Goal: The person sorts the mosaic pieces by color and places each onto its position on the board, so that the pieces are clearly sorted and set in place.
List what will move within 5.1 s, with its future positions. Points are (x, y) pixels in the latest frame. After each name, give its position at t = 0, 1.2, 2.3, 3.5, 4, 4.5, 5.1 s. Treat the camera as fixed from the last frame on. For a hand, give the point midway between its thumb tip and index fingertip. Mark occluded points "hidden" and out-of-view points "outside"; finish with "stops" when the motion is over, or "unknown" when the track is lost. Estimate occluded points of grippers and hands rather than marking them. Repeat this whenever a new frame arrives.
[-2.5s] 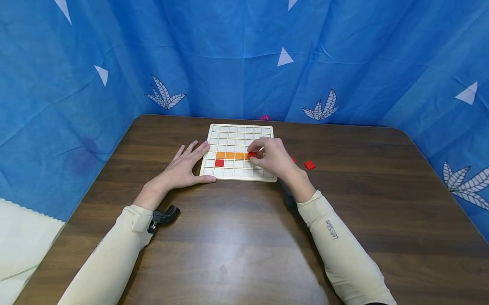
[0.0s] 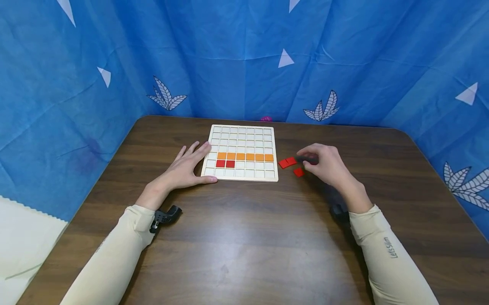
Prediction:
red square tile: hidden (302, 162) (251, 159) (241, 164) stops
right hand: (303, 159) (302, 163) (249, 162) (241, 165) (273, 160) (283, 164) (277, 163)

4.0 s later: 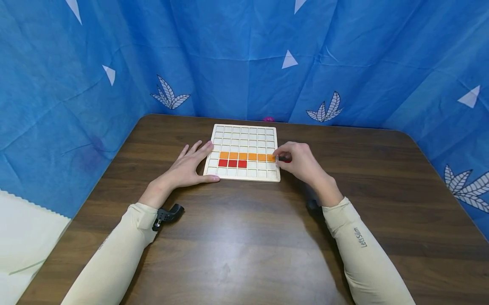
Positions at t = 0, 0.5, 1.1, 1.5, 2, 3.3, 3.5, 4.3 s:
red square tile: hidden (286, 164) (281, 162) (269, 162) (254, 163) stops
right hand: (275, 160) (286, 164) (279, 163) (266, 164) (252, 165) (280, 159) (290, 160) (291, 162)

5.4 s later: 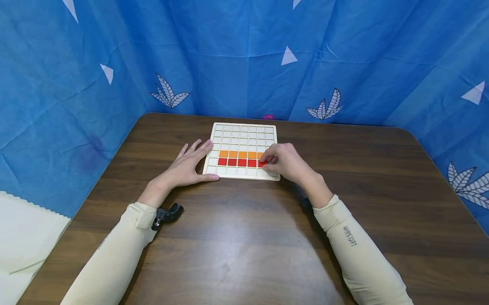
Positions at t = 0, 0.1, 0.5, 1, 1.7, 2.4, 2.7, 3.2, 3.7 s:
red square tile: hidden hidden hidden hidden (300, 171) (296, 164) (287, 160) (274, 163) (272, 165)
right hand: (261, 166) (261, 166) (262, 166) (287, 165) (303, 171) (296, 165) (286, 161) (272, 165) (271, 166)

